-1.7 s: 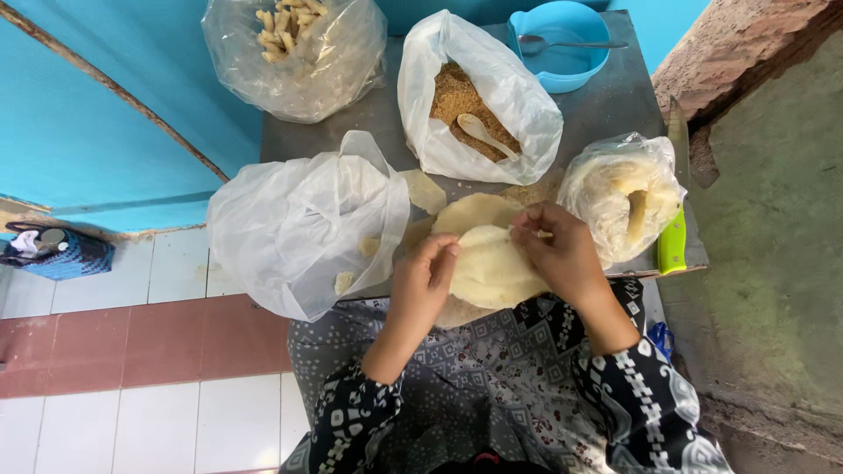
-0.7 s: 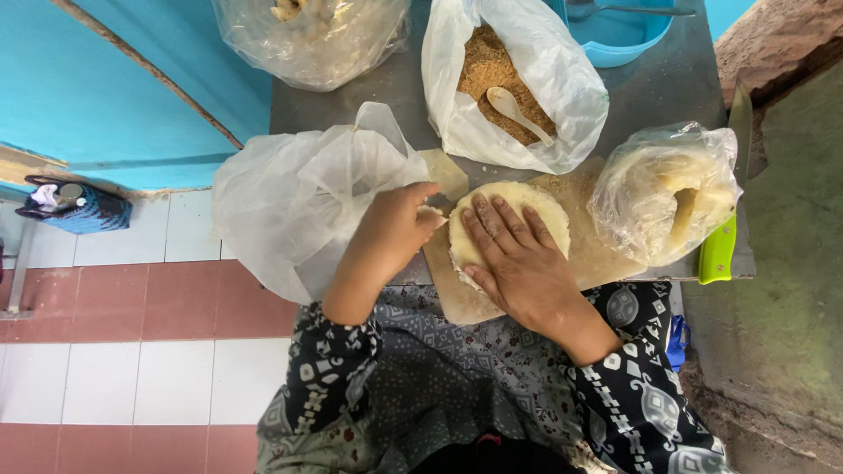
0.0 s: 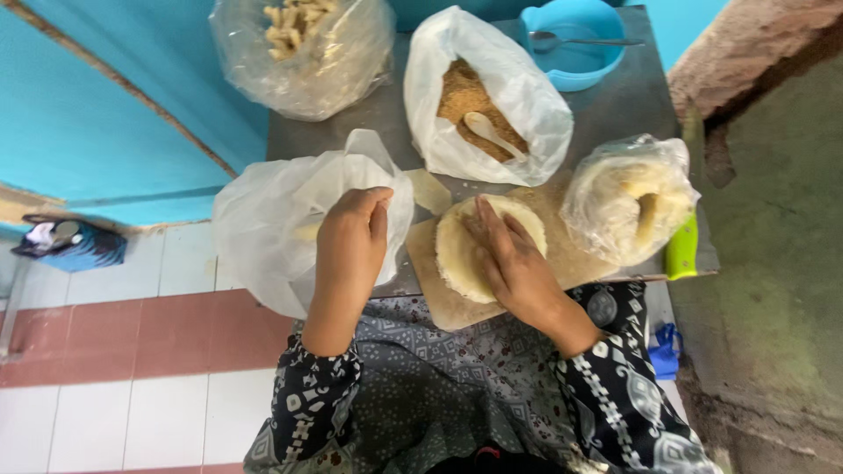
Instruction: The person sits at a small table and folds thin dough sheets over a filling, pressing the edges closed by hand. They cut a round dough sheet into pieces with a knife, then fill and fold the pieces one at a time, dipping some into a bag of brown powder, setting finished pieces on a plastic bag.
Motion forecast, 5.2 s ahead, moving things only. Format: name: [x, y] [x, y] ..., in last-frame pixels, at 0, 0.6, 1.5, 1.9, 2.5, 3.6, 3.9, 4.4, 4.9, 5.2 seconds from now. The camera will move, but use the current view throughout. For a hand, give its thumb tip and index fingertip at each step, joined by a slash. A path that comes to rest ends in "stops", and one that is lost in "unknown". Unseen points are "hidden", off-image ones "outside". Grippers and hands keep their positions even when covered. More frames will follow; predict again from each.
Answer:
green-handled knife: [689, 195] [688, 189] [514, 265] [513, 264] [513, 281] [527, 345] [563, 417] [510, 275] [513, 267] [514, 281]
left hand: [382, 203]/[386, 192] [458, 247]/[460, 229] [424, 256]/[426, 230] [467, 248]/[466, 220] [488, 256]/[472, 210] [488, 246]/[472, 202] stops
right hand: [477, 257]/[480, 198] [667, 252]/[706, 218] [529, 326]/[525, 267] [529, 319]/[529, 269] [531, 340]/[524, 278] [539, 403]/[539, 352] outside/[572, 412] [522, 328]/[522, 280] [521, 312]/[517, 254] [530, 348]/[526, 290]

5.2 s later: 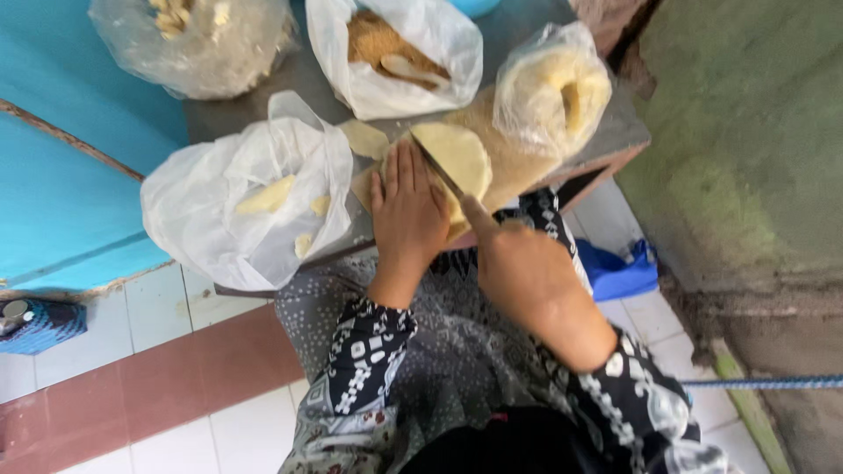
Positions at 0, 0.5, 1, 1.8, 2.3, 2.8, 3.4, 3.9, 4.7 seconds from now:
green-handled knife: [460, 195] [474, 205] [460, 200] [481, 244] [585, 307] [591, 26] [560, 30] stops
left hand: [435, 187]/[411, 144] [434, 183]/[409, 142] [433, 184]/[408, 143] [437, 187]/[410, 145] [434, 187]/[411, 141] [423, 195]/[405, 154] [404, 158]/[396, 146] [409, 159]/[404, 148] [394, 154]/[385, 133]
right hand: [493, 258]/[475, 204] [500, 254]/[487, 209] [487, 260]/[477, 211] [501, 297]/[481, 235] [622, 382]/[625, 325] [600, 63]/[608, 20] [588, 8]/[586, 4] [430, 153]/[423, 142] [632, 37]/[611, 20]

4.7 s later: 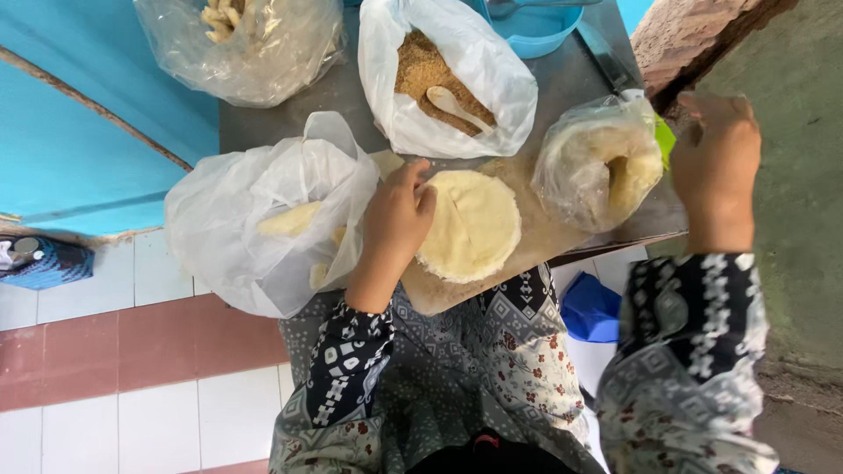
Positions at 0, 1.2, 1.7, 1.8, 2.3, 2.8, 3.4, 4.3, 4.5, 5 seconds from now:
green-handled knife: [630, 92] [630, 92] [630, 92] [630, 92] [631, 90] [645, 178] [490, 264] [484, 262] [487, 282] [678, 127]
stack of thin dough sheets: [465, 225] [466, 214] [477, 228] [477, 231] [476, 236] [477, 244] [482, 244] [475, 239] [472, 236] [466, 245]
left hand: [429, 187]/[423, 164] [443, 213]/[426, 208] [441, 226]/[424, 215] [440, 233]/[424, 216] [439, 236]/[414, 219] [450, 206]/[439, 201] [450, 205]/[438, 202] [449, 202]/[438, 199] [448, 199]/[436, 195] [437, 222]/[421, 203]
right hand: [704, 117]/[686, 95] [497, 203]/[508, 193] [516, 222]/[536, 193] [516, 223]/[537, 184] [646, 137]/[654, 76] [626, 240]/[643, 250] [501, 325]/[502, 270] [491, 308]/[488, 251] [502, 339]/[494, 270] [675, 173]/[700, 134]

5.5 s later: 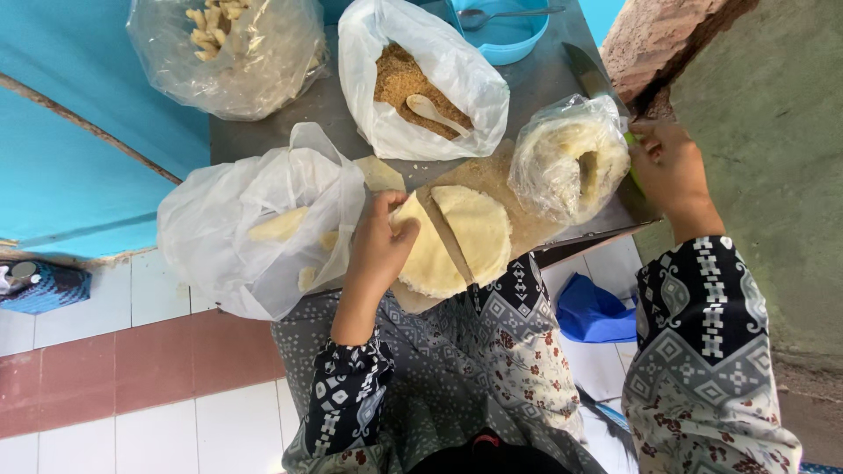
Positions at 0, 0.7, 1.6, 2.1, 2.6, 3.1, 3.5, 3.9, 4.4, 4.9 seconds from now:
stack of thin dough sheets: [450, 240] [473, 231] [482, 215] [419, 264] [441, 233] [438, 229] [435, 257] [435, 257] [438, 230] [444, 227]
half-round stack of dough sheets: [425, 253] [389, 242] [423, 284] [363, 295] [366, 260] [349, 239] [413, 225] [449, 224] [441, 225] hidden
left hand: [414, 219]/[404, 201] [386, 223]/[378, 205] [466, 260]/[449, 259] [406, 270]/[413, 241] [405, 242]/[403, 233] [381, 199]/[361, 204] [400, 137]/[409, 168] [418, 211]/[419, 193] [410, 225]/[399, 207] [412, 220]/[400, 210]
right hand: [627, 139]/[628, 117] [495, 201]/[462, 179] [488, 190]/[478, 160] [424, 246]/[406, 228] [471, 214]/[477, 202] [474, 212]/[502, 148] [438, 229]/[426, 203] [487, 212]/[482, 195] [482, 195]/[482, 179] [617, 170]/[617, 120]

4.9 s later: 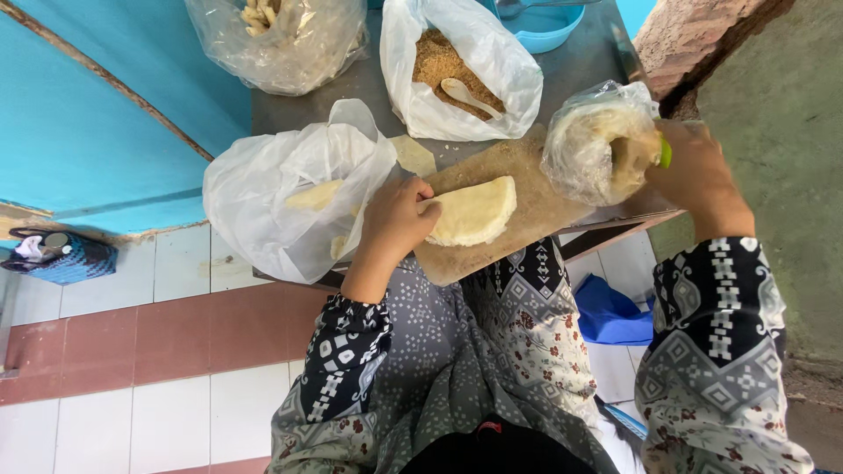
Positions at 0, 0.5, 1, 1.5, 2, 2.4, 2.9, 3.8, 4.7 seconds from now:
green-handled knife: [645, 99] [732, 145] [482, 237] [477, 241] [481, 246] [479, 241] [703, 190] [645, 121] [644, 114]
stack of thin dough sheets: [470, 213] [473, 214] [467, 216] [472, 215] [480, 212] [480, 211] [478, 210] [483, 217] [487, 209]
quarter-round stack of dough sheets: hidden hidden hidden hidden hidden hidden [435, 218] [452, 224] [327, 199]
left hand: [437, 206]/[425, 197] [441, 212]/[428, 201] [417, 205]/[418, 200] [431, 202]/[430, 192] [465, 223]/[451, 186] [467, 227]/[451, 188] [456, 230]/[445, 190] [452, 223]/[451, 205] [417, 211]/[414, 190]
right hand: [646, 167]/[648, 118] [719, 180]/[742, 175] [496, 303]/[501, 247] [504, 320]/[494, 255] [493, 295]/[490, 236] [487, 295]/[487, 234] [699, 254]/[720, 206] [672, 107]/[677, 89] [500, 219]/[497, 205]

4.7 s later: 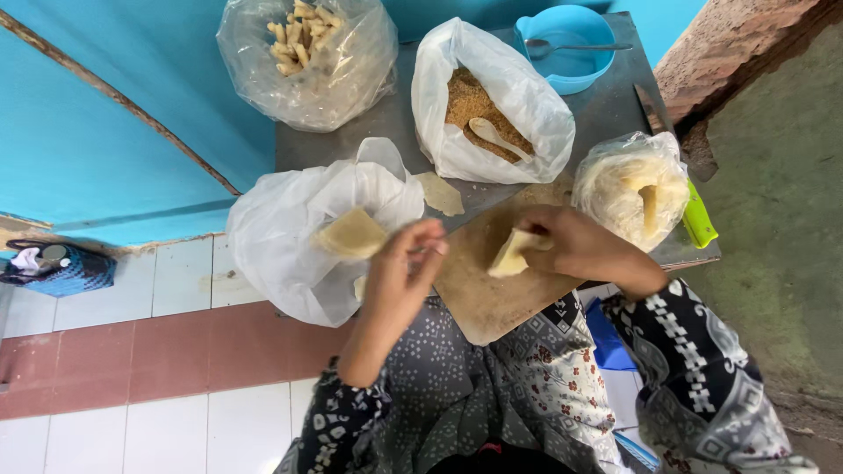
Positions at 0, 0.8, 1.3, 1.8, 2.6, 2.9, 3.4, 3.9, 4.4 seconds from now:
stack of thin dough sheets: [515, 252] [369, 228] [350, 226] stops
single triangular dough piece: hidden hidden [518, 232] [525, 271] [516, 249] [516, 249] [481, 235] [482, 240] [493, 244]
tan cutting board: [510, 261] [510, 261] [510, 261] [510, 261] [514, 256] [504, 246] [507, 237] [505, 244] [503, 247]
clear plastic bag of dough sheets: [631, 190] [631, 190] [631, 190] [631, 190] [614, 195] [620, 193] [633, 191] stops
left hand: [441, 248]/[437, 226] [367, 234]/[362, 209] [463, 245]/[472, 231] [506, 273]/[511, 261] [508, 333]/[503, 285] [477, 309]/[470, 274] [510, 292]/[489, 249] [474, 260]/[464, 240] [469, 247]/[464, 244]
right hand: [522, 257]/[520, 242] [392, 212]/[391, 207] [539, 246]/[540, 229] [536, 271]/[536, 265] [637, 220]/[631, 196] [639, 204]/[626, 200] [505, 247]/[485, 222] [521, 248]/[488, 218] [525, 153]/[520, 138]

